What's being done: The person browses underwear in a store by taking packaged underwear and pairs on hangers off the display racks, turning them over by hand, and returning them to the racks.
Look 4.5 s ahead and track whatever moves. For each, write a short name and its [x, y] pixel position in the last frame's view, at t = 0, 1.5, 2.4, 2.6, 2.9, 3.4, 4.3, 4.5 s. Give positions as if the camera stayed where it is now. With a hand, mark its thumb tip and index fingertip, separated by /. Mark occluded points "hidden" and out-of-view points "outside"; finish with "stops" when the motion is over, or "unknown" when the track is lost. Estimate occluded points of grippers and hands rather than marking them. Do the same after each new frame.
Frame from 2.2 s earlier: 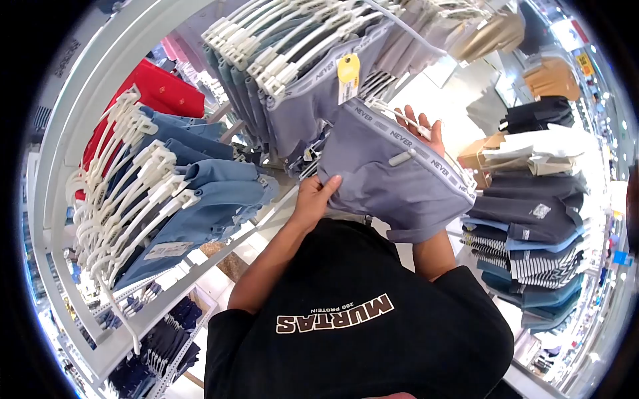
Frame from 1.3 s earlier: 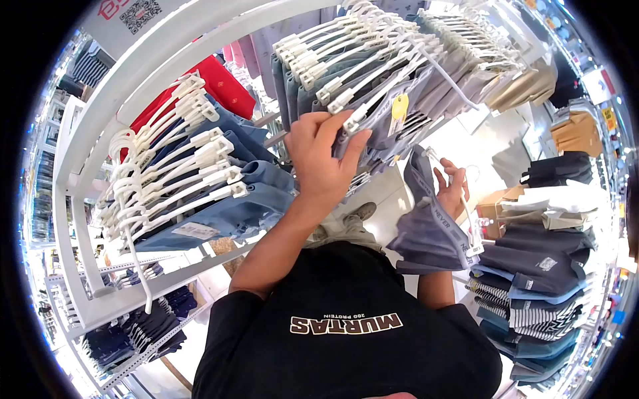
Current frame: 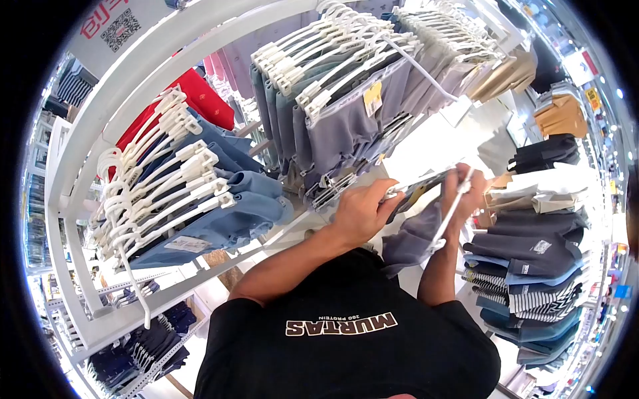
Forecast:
lavender NEVER underwear on hanger: [419, 234] [420, 210] [391, 165] [368, 158] [356, 152] [349, 131] stops
lavender NEVER underwear on hanger: [412, 195] hidden [376, 164] [361, 143] [337, 145] [309, 140] hidden hidden
beige underwear on hanger: [442, 83] [442, 83] [442, 83] [442, 83] [442, 83] [442, 83] [442, 83] [506, 80]
left hand: [400, 197]/[394, 185] [399, 276]/[394, 264] [387, 256]/[378, 254] [380, 250]/[372, 250] [374, 250]/[367, 248] [350, 248]/[343, 248] [404, 201]/[398, 203] [425, 185]/[417, 188]
right hand: [453, 172]/[459, 171] [452, 159]/[448, 150] [416, 84]/[429, 92] [410, 68]/[426, 74] [378, 78]/[392, 69] [390, 103]/[409, 79] [481, 89]/[488, 80] [493, 63]/[501, 56]

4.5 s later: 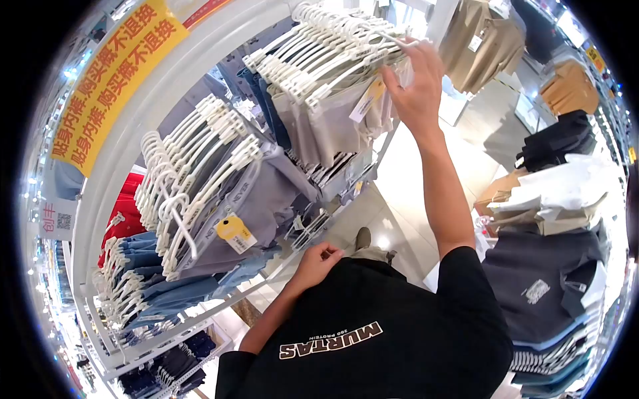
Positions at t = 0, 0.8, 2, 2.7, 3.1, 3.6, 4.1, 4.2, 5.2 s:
beige underwear on hanger: [354, 115] [401, 149] [436, 180] [440, 184] [445, 186] [440, 192] [440, 198] [428, 191] [433, 189]
beige underwear on hanger: hidden [350, 109] [350, 109] [350, 109] [358, 104] [390, 100] [412, 162] [408, 175] hidden
left hand: [341, 253]/[337, 255] [364, 182]/[355, 165] [428, 223]/[422, 202] [390, 173]/[387, 175] [329, 119]/[306, 110] [370, 100]/[367, 96] [393, 156]/[394, 155] [403, 166]/[401, 161] [436, 233]/[426, 234]
right hand: [387, 66]/[399, 48] [428, 90]/[436, 76] [444, 119]/[421, 116] [449, 124]/[434, 132] [446, 131]/[432, 136] [451, 136]/[435, 137] [441, 139]/[448, 120] [434, 142]/[439, 124] [447, 127]/[434, 120]

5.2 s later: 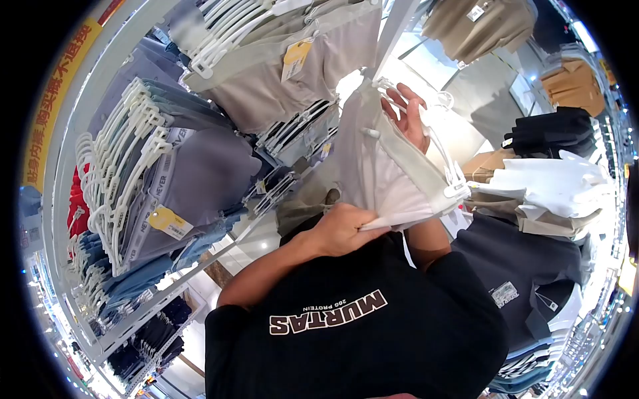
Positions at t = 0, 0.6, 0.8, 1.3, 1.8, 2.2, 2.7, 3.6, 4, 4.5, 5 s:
beige underwear on hanger: [391, 175] [358, 181] [356, 182] [354, 191] [366, 173] [385, 192] [417, 182] [340, 167] [328, 122] [291, 88] [297, 91]
beige underwear on hanger: hidden [345, 168] [339, 157] [343, 186] [328, 158] [321, 154] [324, 156] [329, 163] [316, 116] [285, 85] [299, 101]
left hand: [385, 231]/[375, 228] [355, 181]/[358, 164] [356, 179]/[359, 170] [349, 186]/[359, 176] [326, 180]/[331, 169] [325, 181]/[314, 171] [327, 179]/[314, 173] [336, 167]/[341, 165] [312, 180]/[288, 134] [273, 144]/[276, 135] [279, 147]/[281, 141]
right hand: [416, 101]/[403, 89] [354, 144]/[355, 140] [352, 148]/[354, 143] [353, 158]/[341, 131] [364, 141]/[370, 124] [405, 128]/[395, 128] [454, 124]/[420, 111] [340, 146]/[336, 137] [352, 74]/[353, 60] [320, 9]/outside [308, 30]/outside

